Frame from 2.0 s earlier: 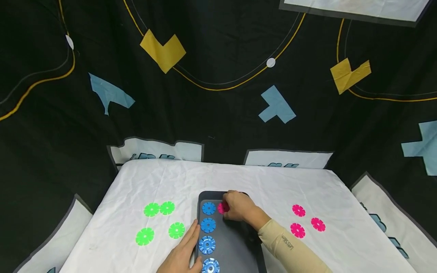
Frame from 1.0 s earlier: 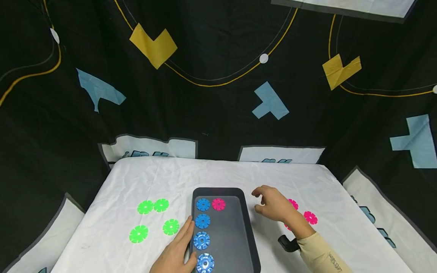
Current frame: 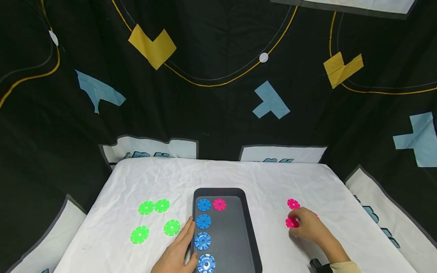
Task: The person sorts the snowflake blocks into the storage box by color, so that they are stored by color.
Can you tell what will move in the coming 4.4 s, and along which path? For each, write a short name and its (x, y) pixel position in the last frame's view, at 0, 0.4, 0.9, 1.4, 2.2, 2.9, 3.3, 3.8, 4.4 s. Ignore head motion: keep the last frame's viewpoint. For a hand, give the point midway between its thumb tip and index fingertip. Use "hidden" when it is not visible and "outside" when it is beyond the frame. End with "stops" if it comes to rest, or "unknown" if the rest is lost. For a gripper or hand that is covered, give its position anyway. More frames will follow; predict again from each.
pink snowflake block: (292, 223) (291, 224) (291, 226) (289, 227) (277, 218) (258, 207) (242, 205) (227, 210) (219, 220)
right hand: (283, 223) (285, 225) (284, 228) (281, 228) (269, 217) (251, 207) (235, 205) (222, 209) (214, 219)

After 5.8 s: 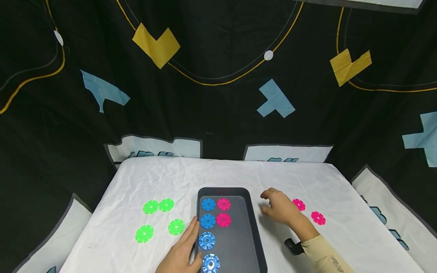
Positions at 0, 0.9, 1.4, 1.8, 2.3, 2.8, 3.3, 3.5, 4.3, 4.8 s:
pink snowflake block: (298, 205) (295, 205) (294, 206) (287, 208) (274, 206) (264, 208) (256, 210) (253, 212) (234, 223) (224, 237)
right hand: (256, 201) (284, 208) (288, 209) (280, 210) (266, 206) (256, 207) (248, 209) (244, 210) (226, 223) (217, 238)

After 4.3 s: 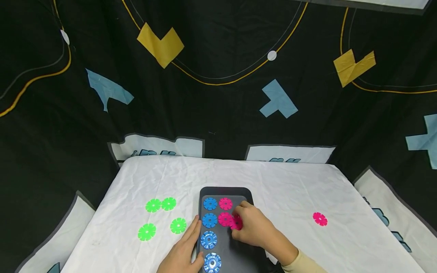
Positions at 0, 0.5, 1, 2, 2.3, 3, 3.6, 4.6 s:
pink snowflake block: (236, 222) (226, 237) stops
pink snowflake block: (320, 219) (320, 219) (320, 219) (320, 219) (320, 219) (320, 216) (319, 217) (305, 222)
right hand: (228, 222) (218, 237) (220, 235) (258, 214) (276, 211) (308, 216) (310, 216) (297, 223)

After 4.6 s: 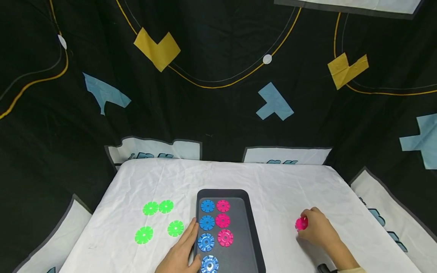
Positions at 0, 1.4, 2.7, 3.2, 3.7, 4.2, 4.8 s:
pink snowflake block: (302, 223) (246, 238) (228, 259) stops
left hand: (194, 237) (194, 237) (194, 237) (194, 237) (179, 222) (175, 227) (176, 227)
right hand: (294, 224) (239, 238) (238, 222) (246, 221) stops

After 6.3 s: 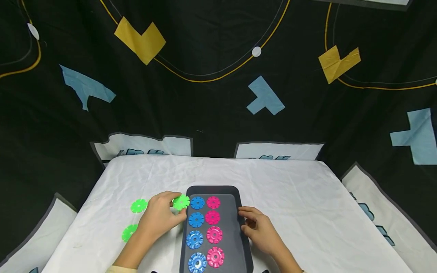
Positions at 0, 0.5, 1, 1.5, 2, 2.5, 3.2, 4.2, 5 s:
green snowflake block: (181, 202) (210, 194) (228, 200) stops
green snowflake block: (155, 204) (155, 204) (155, 204) (155, 204) (155, 204) (155, 204) (154, 202) (167, 196) (203, 197)
left hand: (179, 201) (208, 195) (222, 203) (223, 204) (216, 186) (170, 180) (151, 202) (164, 195) (199, 198)

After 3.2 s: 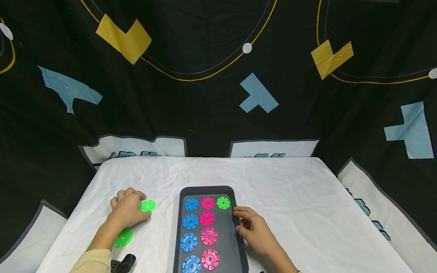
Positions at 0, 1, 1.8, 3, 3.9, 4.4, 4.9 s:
green snowflake block: (147, 206) (160, 199) (197, 199) (227, 216) stops
left hand: (144, 206) (157, 198) (193, 200) (221, 217) (188, 200) (149, 197) (129, 206)

